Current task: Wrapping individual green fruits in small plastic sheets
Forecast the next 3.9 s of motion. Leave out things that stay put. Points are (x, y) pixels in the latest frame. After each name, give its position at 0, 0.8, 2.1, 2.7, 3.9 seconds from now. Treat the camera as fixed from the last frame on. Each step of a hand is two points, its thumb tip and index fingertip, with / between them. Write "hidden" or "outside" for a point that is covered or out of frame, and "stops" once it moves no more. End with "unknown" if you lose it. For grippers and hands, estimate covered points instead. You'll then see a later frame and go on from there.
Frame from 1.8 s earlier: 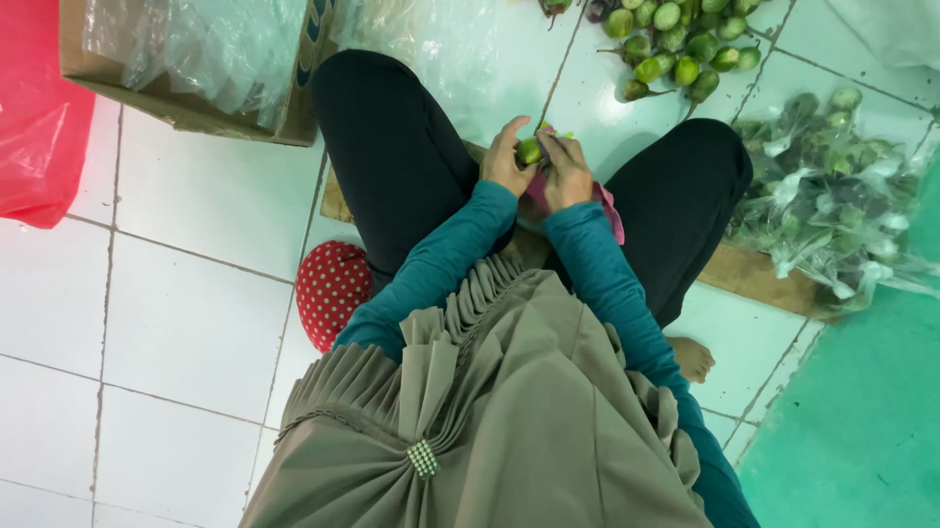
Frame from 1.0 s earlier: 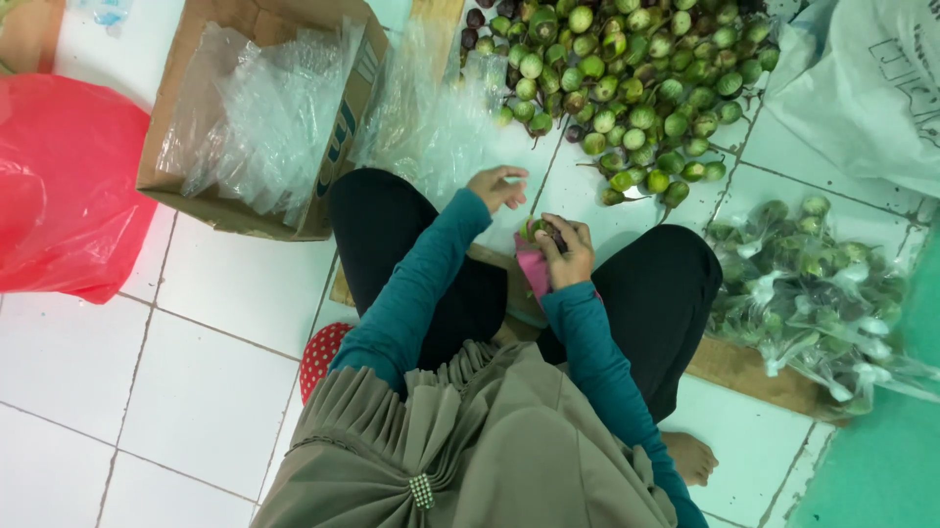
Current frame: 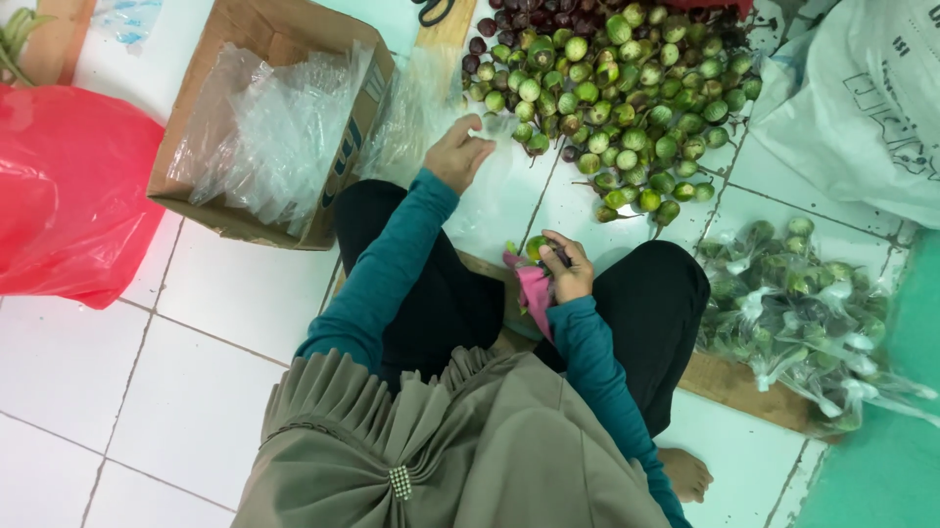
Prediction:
pink patterned cloth: (533, 286) (532, 293) (532, 305) (517, 306) (482, 256)
round green fruit: (536, 248) (546, 220) (497, 242) hidden (469, 233)
small clear plastic bag: (491, 151) (512, 232) (503, 224) hidden (446, 205)
left hand: (491, 145)/(487, 146) (513, 241)/(514, 239) (482, 217)/(484, 211) (531, 194)/(573, 193) (659, 215)/(660, 189)
right hand: (542, 247)/(547, 230) (532, 243)/(541, 225) (554, 266)/(562, 253) (519, 269)/(518, 254) (509, 288)/(503, 275)

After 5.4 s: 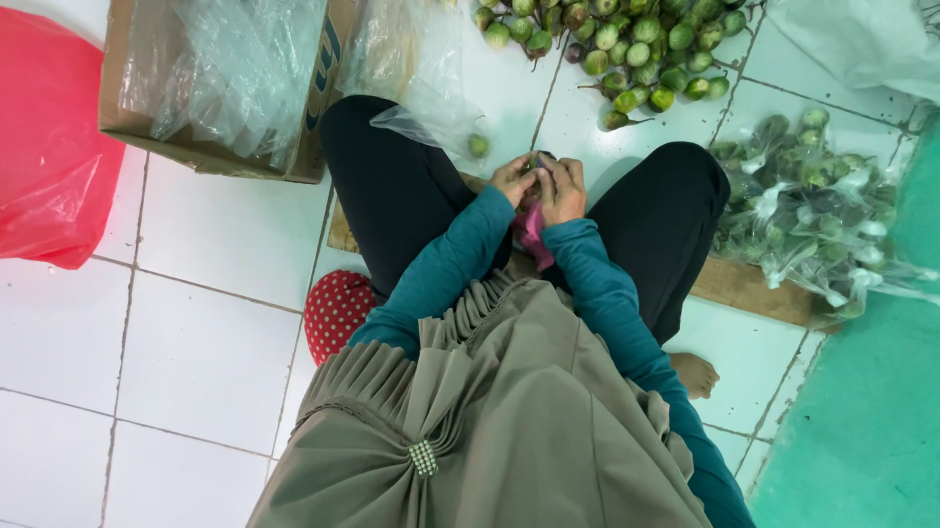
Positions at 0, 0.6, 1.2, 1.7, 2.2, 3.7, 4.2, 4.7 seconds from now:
right hand: (543, 167)/(541, 155) (565, 160)/(559, 147) (548, 168)/(547, 150) (540, 173)/(538, 155) (543, 174)/(541, 158) (564, 163)/(558, 149) stops

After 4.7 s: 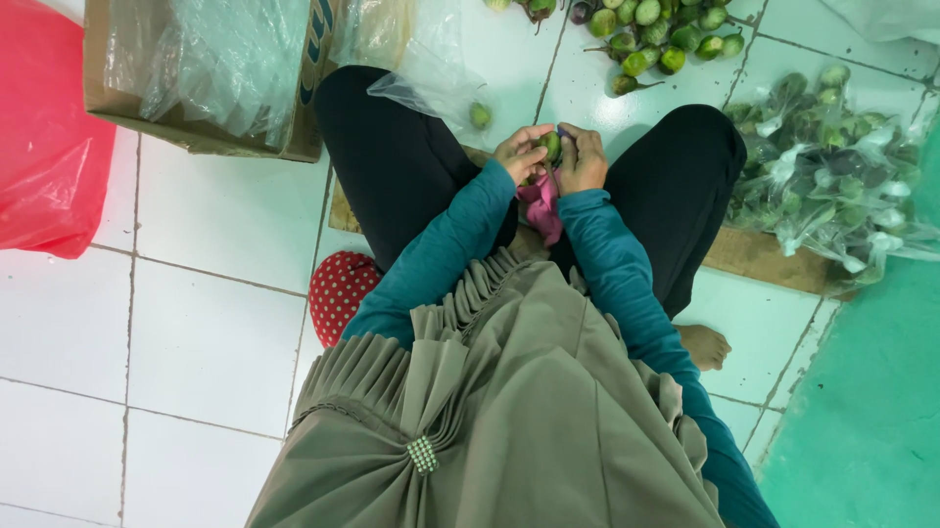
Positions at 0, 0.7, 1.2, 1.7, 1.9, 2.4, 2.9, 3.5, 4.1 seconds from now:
round green fruit: (549, 145) (540, 146) (541, 155) (545, 151) (528, 153) (538, 149) (525, 139) (535, 149) (541, 157)
left hand: (550, 148)/(551, 126) (547, 152)/(541, 133) (542, 163)/(536, 124) (548, 158)/(546, 128) (543, 155)/(539, 133) (536, 157)/(539, 128) (516, 129)/(520, 121) (538, 145)/(538, 127) (538, 156)/(539, 139)
right hand: (568, 134)/(562, 121) (556, 137)/(551, 126) (570, 136)/(568, 121) (571, 135)/(571, 130) (539, 150)/(538, 141) (561, 134)/(563, 130) (531, 154)/(528, 147) (554, 141)/(552, 135) (560, 135)/(557, 126)

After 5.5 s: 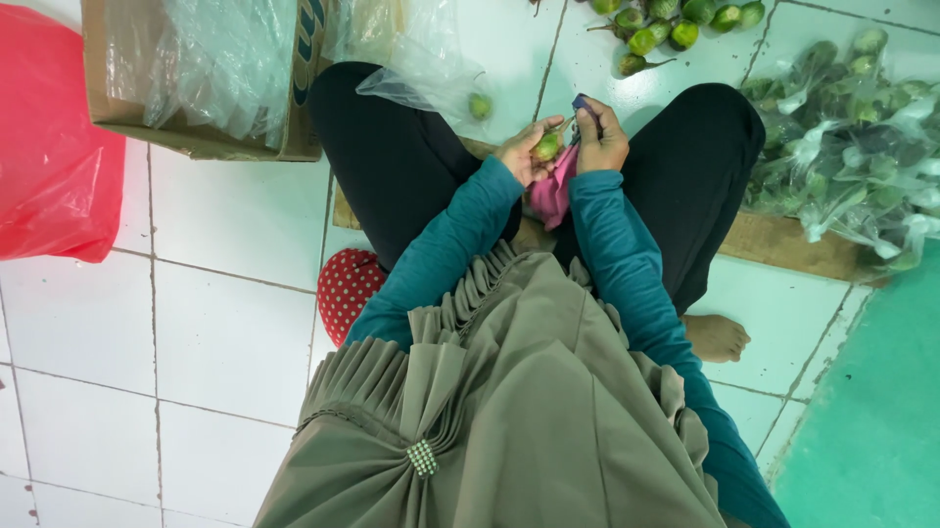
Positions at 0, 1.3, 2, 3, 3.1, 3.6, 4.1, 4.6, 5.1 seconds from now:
pink patterned cloth: (554, 186) (546, 185) (536, 189) (540, 188) (541, 188) (536, 187) (539, 189) (539, 191) (505, 185)
small clear plastic bag: (432, 87) (432, 87) (432, 87) (432, 87) (432, 87) (432, 87) (444, 89) (483, 126) (493, 140)
round green fruit: (546, 147) (545, 130) (528, 137) (535, 130) (536, 129) (526, 136) (532, 141) (539, 136) (513, 123)
left hand: (543, 125)/(557, 120) (551, 125)/(550, 104) (526, 116)/(535, 107) (523, 112)/(535, 105) (522, 113)/(536, 107) (451, 93)/(456, 78) (436, 88)/(423, 79) (472, 115)/(470, 110) (479, 121)/(473, 119)
right hand: (583, 107)/(584, 97) (572, 126)/(567, 102) (547, 136)/(532, 116) (549, 123)/(552, 115) (547, 120)/(550, 112) (540, 125)/(541, 120) (539, 130)/(540, 124) (546, 130)/(549, 124) (495, 132)/(499, 127)

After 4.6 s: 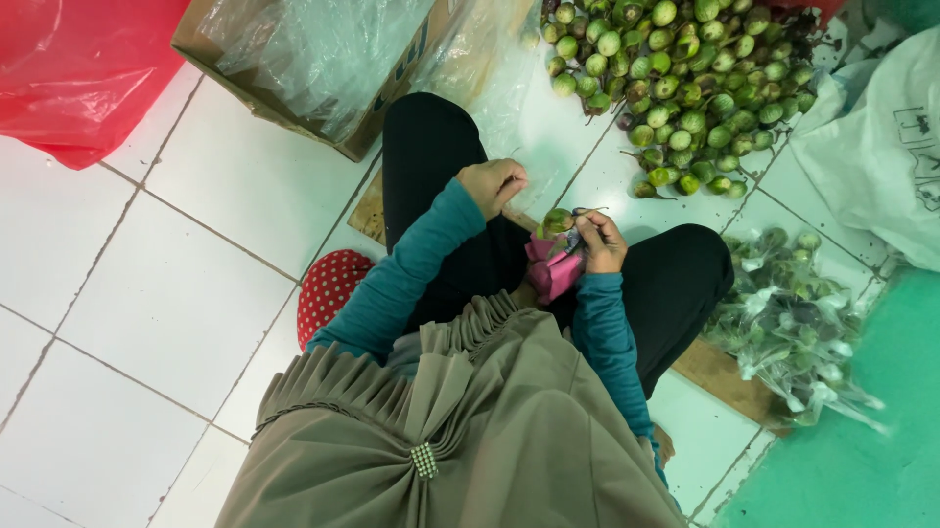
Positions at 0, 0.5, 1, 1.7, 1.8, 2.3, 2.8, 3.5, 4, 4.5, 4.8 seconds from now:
pink patterned cloth: (555, 265) (554, 249) (549, 222) (554, 262) (551, 268) (536, 264) (478, 270) (491, 262) (508, 253) (527, 253) (546, 250)
small clear plastic bag: (521, 195) (529, 209) (535, 193) (507, 120) (501, 120) (477, 108) stops
round green fruit: (557, 221) (555, 202) (543, 177) (509, 142) (494, 138) stops
round green fruit: hidden hidden hidden hidden hidden hidden hidden hidden (635, 98) (566, 146) (543, 176)
left hand: (525, 182)/(524, 178) (534, 190)/(529, 186) (544, 164)/(540, 161) (498, 79)/(499, 69) (497, 71)/(503, 59) (616, 173)/(626, 172) (643, 186)/(664, 180) (624, 177)/(631, 176) (637, 115)/(651, 83) (569, 155)/(569, 130) (541, 182)/(547, 159)
right hand: (579, 218)/(582, 214) (562, 204)/(567, 201) (545, 176)/(545, 170) (571, 211)/(576, 205) (568, 226)/(576, 219) (552, 228)/(558, 209) (491, 238)/(497, 231) (506, 230)/(506, 218) (520, 217)/(521, 204) (541, 217)/(545, 200) (586, 205)/(589, 194)

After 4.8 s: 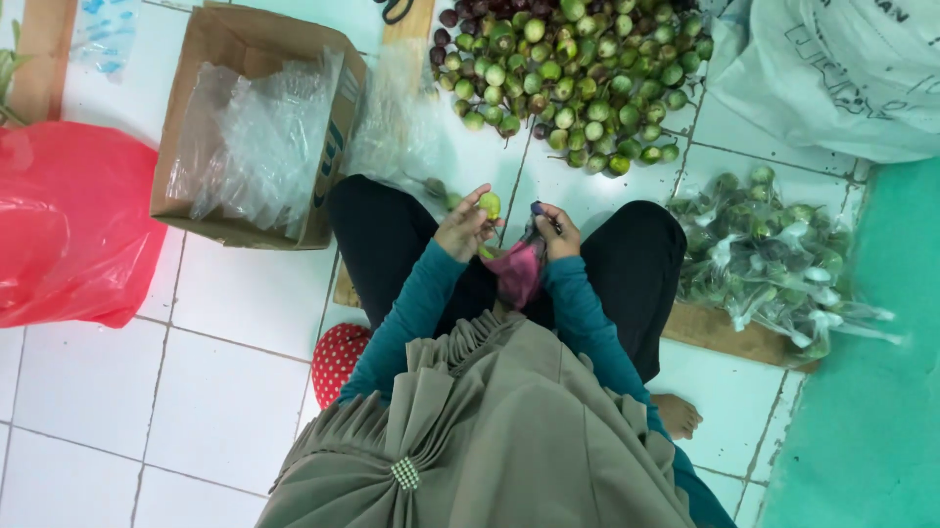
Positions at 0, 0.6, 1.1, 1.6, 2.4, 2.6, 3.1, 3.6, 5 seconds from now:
pink patterned cloth: (517, 268) (496, 226) (491, 211) (486, 215) (494, 213) (502, 232) (505, 239) (499, 237) (492, 247)
round green fruit: (488, 205) (496, 167) (490, 153) (488, 154) (487, 163) (501, 176) (501, 182) (499, 180) (497, 195)
left hand: (486, 212)/(487, 188) (503, 178)/(502, 155) (496, 162)/(493, 140) (493, 164)/(490, 144) (492, 169)/(489, 153) (507, 183)/(502, 164) (507, 188)/(500, 170) (495, 184)/(497, 169) (501, 201)/(504, 188)
right hand: (539, 216)/(539, 205) (514, 168)/(511, 156) (499, 168)/(501, 154) (496, 171)/(501, 156) (501, 165)/(501, 154) (513, 161)/(514, 153) (515, 165)/(514, 157) (494, 192)/(492, 185) (504, 200)/(498, 192)

